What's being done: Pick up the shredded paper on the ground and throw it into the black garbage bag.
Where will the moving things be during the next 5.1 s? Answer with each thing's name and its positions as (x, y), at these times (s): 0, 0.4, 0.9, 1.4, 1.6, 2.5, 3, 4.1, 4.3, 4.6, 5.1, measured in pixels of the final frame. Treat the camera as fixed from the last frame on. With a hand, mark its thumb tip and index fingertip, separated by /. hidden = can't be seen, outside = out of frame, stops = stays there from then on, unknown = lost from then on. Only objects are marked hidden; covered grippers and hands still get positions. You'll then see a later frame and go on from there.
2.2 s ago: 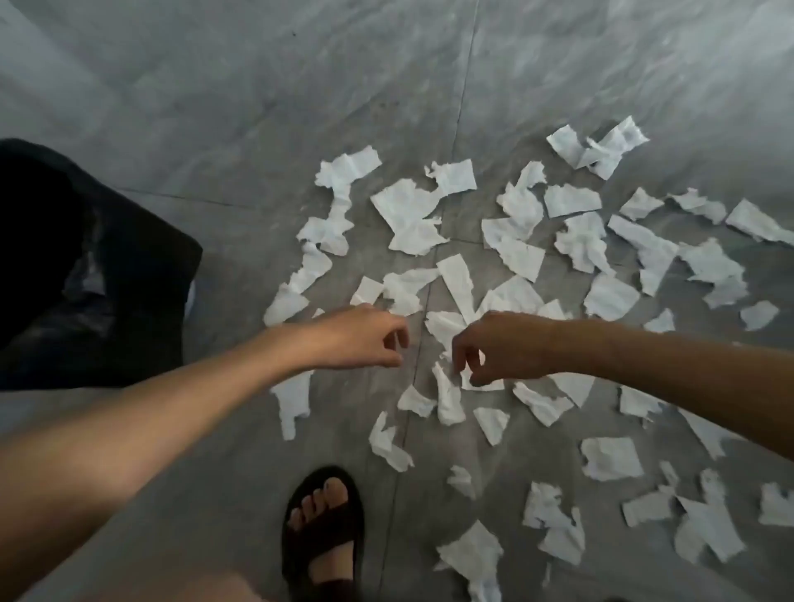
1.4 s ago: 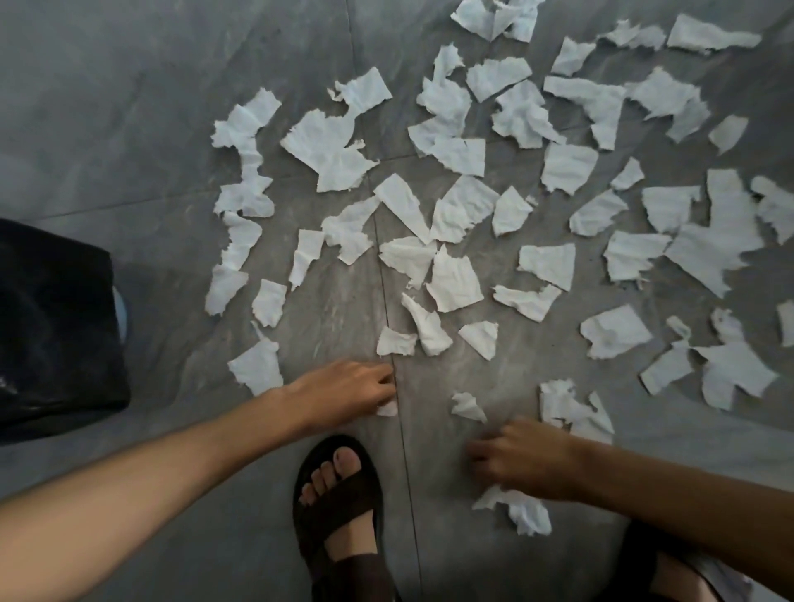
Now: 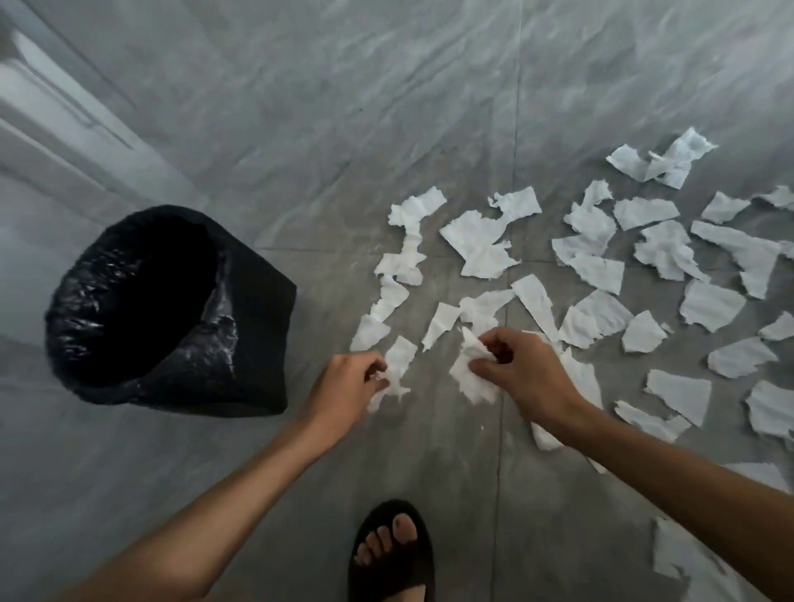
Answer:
white paper scraps: (387, 385) (198, 225) hidden hidden hidden hidden hidden hidden hidden hidden hidden
white paper scraps: (475, 369) (341, 258) (125, 238) hidden hidden hidden hidden hidden hidden hidden hidden
white paper scraps: (370, 331) (370, 331) (370, 331) (370, 331) (370, 331) (373, 347) (290, 282) hidden hidden hidden hidden
white paper scraps: (484, 309) (484, 309) (484, 309) (484, 309) (484, 309) (478, 314) (390, 299) hidden hidden hidden hidden
white paper scraps: (546, 436) (546, 436) (546, 436) (546, 436) (546, 436) (546, 436) (546, 436) (546, 436) (546, 436) (546, 436) (557, 417)
left hand: (387, 383)/(385, 371) (208, 226)/(186, 211) (137, 309)/(133, 284) (292, 248)/(294, 230) (382, 329)/(383, 308) (373, 344)/(377, 340) (306, 277)/(300, 274) (262, 234)/(271, 199) (387, 253)/(401, 231) (443, 287)/(456, 270) (407, 320)/(402, 289)
right hand: (471, 364)/(477, 360) (368, 258)/(373, 265) (171, 250)/(167, 240) (387, 264)/(376, 254) (435, 335)/(428, 307) (477, 333)/(479, 320) (377, 290)/(384, 295) (341, 247)/(328, 237) (468, 284)/(458, 277) (537, 415)/(520, 373) (565, 435)/(557, 418)

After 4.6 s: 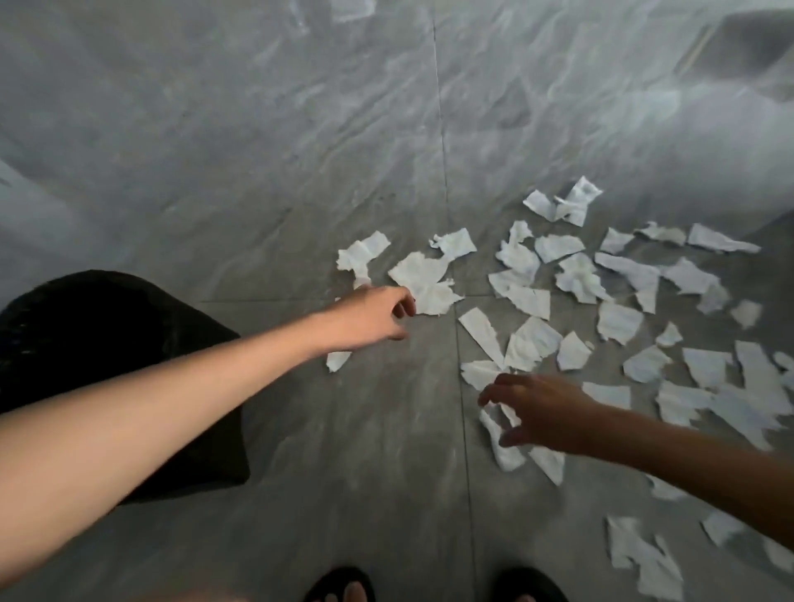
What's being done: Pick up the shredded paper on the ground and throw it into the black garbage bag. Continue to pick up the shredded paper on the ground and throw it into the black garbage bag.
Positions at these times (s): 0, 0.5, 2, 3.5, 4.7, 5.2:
white paper scraps: (337, 360) (355, 333) (392, 294) hidden hidden hidden
white paper scraps: (501, 443) (515, 438) (423, 348) hidden hidden hidden
white paper scraps: (354, 310) (354, 310) (354, 310) (354, 310) (367, 316) (370, 293)
left hand: (405, 332)/(414, 314) (367, 363)/(358, 332) (385, 287)/(410, 282) (353, 295)/(357, 272) (356, 323)/(365, 319) (356, 297)/(365, 292)
right hand: (501, 441)/(480, 403) (525, 454)/(516, 439) (419, 346)/(422, 345) (425, 305)/(423, 285) (429, 283)/(423, 275) (431, 287)/(425, 275)

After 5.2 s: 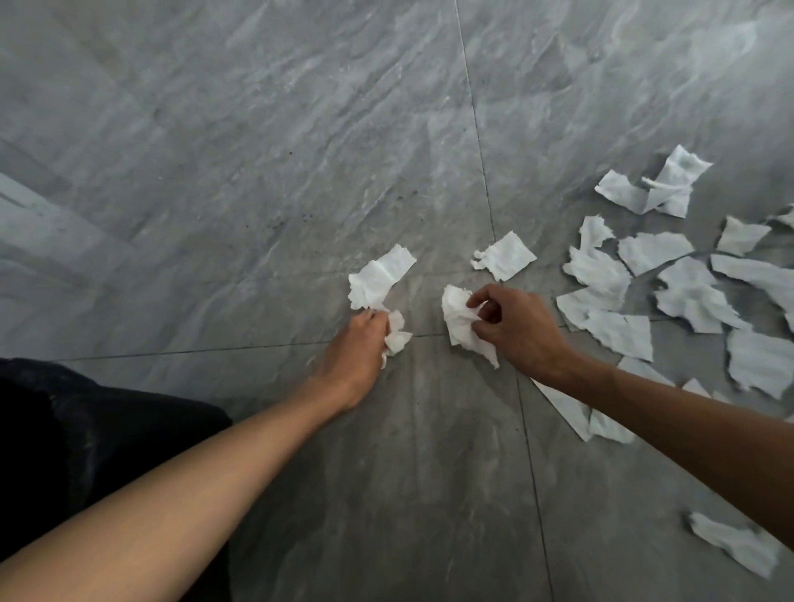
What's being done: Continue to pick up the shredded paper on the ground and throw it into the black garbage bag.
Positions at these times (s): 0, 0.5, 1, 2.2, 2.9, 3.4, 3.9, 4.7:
white paper scraps: (395, 335) (341, 329) outside hidden hidden hidden hidden hidden
white paper scraps: (465, 321) (433, 361) (45, 345) hidden hidden hidden hidden hidden
white paper scraps: (380, 276) (380, 276) (380, 276) (402, 263) (524, 255) (556, 345) (508, 336) outside
white paper scraps: (566, 411) hidden hidden (556, 380) (630, 401) (636, 404) (619, 359) outside
left hand: (376, 343)/(388, 333) (323, 323)/(324, 319) outside (405, 302)/(394, 261) (518, 272)/(518, 269) (567, 324)/(585, 307) (508, 317)/(510, 311) outside
right hand: (479, 325)/(469, 309) (428, 374)/(422, 362) outside (559, 404)/(548, 363) (605, 415)/(608, 406) (620, 399)/(612, 391) (587, 345)/(588, 328) outside

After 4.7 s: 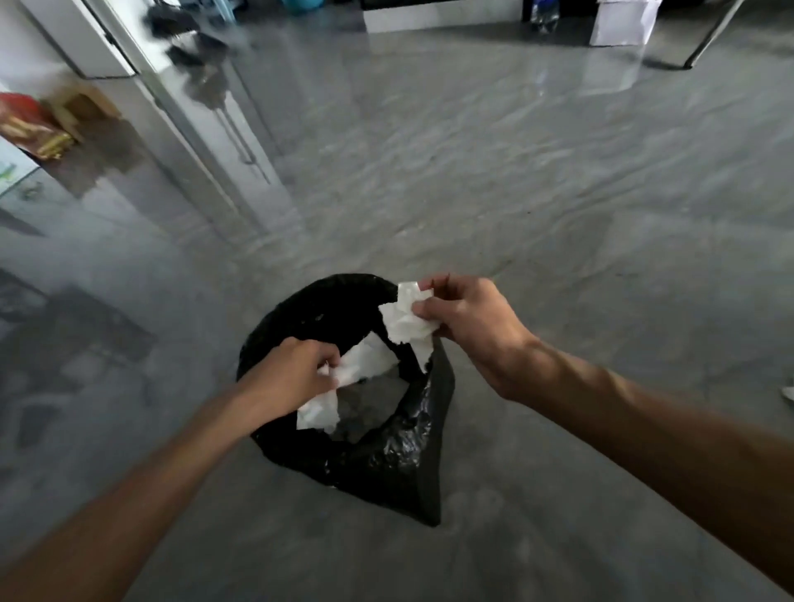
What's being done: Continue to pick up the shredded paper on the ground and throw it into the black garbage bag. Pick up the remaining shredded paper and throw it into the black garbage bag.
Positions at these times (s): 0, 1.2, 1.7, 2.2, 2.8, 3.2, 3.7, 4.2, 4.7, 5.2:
white paper scraps: outside outside outside outside outside outside outside outside (726, 354) hidden
left hand: (336, 379)/(342, 374) (657, 346)/(665, 341) outside outside outside outside outside outside (738, 358)/(733, 350) (762, 355)/(783, 332)
right hand: (410, 313)/(408, 299) (758, 382)/(751, 390) outside outside outside outside outside outside outside outside

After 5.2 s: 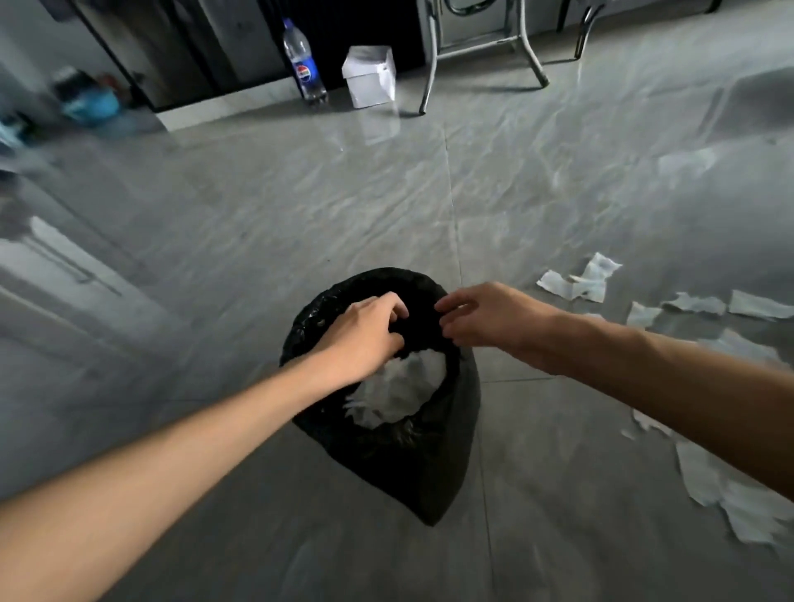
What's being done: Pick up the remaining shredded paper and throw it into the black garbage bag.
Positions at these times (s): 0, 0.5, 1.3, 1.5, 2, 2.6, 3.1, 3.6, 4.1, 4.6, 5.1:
white paper scraps: (754, 513) (754, 513) (754, 513) (754, 513) (768, 535) (706, 496) (762, 412) (440, 329) hidden hidden hidden
white paper scraps: outside outside outside outside outside outside (760, 506) (564, 312) hidden hidden hidden
left hand: (404, 340)/(415, 318) (632, 486)/(643, 471) outside outside (757, 526)/(753, 519) (697, 490)/(703, 475) (747, 401)/(770, 396) (428, 334)/(432, 317) (383, 345)/(390, 321) (632, 342)/(632, 325) outside
right hand: (458, 333)/(445, 316) (751, 533)/(733, 519) outside outside outside outside (748, 508)/(756, 511) (565, 320)/(570, 317) (433, 339)/(425, 325) (681, 369)/(665, 360) outside

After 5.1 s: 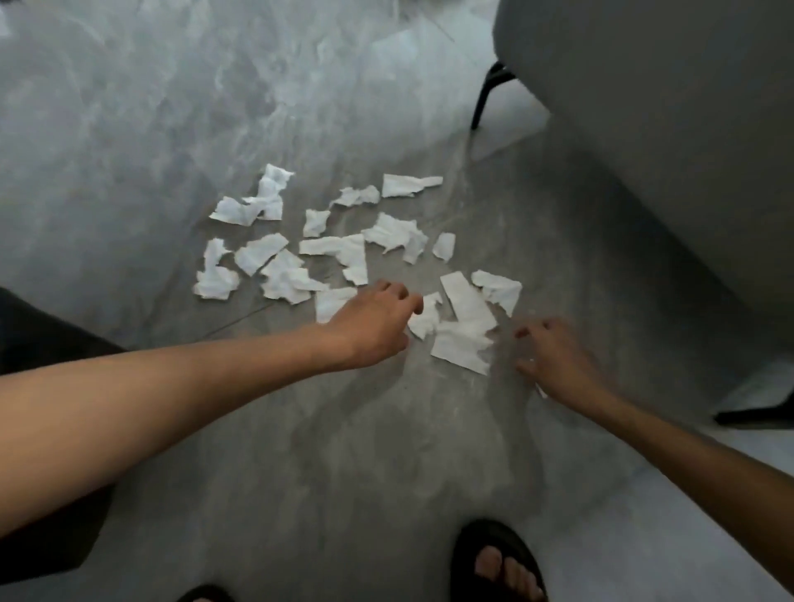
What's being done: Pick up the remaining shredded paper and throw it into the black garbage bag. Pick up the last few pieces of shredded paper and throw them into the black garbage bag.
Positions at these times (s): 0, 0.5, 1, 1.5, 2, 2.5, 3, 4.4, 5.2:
white paper scraps: (426, 317) (425, 328) (402, 317) (338, 312) (290, 249) outside hidden hidden hidden
white paper scraps: (516, 366) (486, 361) (465, 333) (439, 319) (336, 319) outside outside hidden hidden
white paper scraps: (499, 290) (499, 290) (499, 290) (499, 290) (499, 290) (499, 290) hidden (475, 283) (432, 254)
left hand: (403, 337)/(415, 308) (415, 331)/(417, 321) (393, 318)/(392, 314) (334, 320)/(334, 308) (272, 246)/(275, 240) outside outside (316, 341)/(312, 338) (301, 282)/(300, 279)
right hand: (513, 363)/(514, 343) (486, 350)/(475, 328) (464, 323)/(465, 322) (444, 329)/(442, 325) (341, 314)/(339, 312) outside outside (480, 290)/(477, 282) (430, 241)/(430, 241)

